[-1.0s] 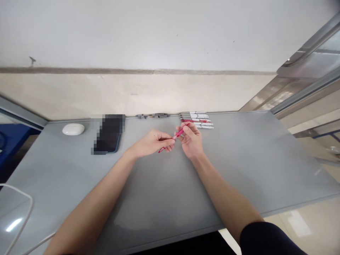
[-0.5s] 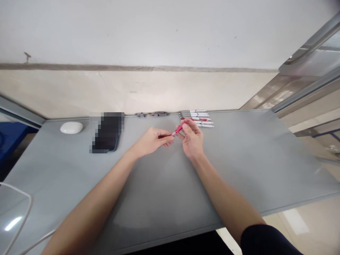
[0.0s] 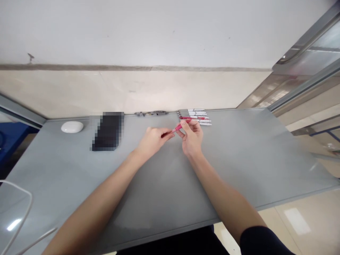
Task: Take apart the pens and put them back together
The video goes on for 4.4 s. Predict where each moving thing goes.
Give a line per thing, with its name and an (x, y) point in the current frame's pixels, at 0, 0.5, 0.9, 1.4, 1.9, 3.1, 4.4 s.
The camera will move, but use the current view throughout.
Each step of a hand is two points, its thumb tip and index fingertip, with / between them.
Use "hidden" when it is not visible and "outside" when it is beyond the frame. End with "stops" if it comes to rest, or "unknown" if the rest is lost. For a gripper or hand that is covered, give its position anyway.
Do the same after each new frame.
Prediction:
red pen: (173, 131) (172, 128) (159, 125) (153, 125) (164, 126) (174, 131) (173, 132)
left hand: (174, 135)/(172, 138) (166, 136)/(164, 139) (141, 136)/(140, 128) (138, 135)/(137, 127) (154, 133)/(156, 126) (173, 135)/(176, 142) (174, 134)/(173, 143)
right hand: (183, 122)/(187, 123) (176, 123)/(182, 116) (159, 122)/(163, 115) (153, 121)/(158, 115) (165, 122)/(171, 116) (185, 122)/(188, 118) (185, 120)/(187, 118)

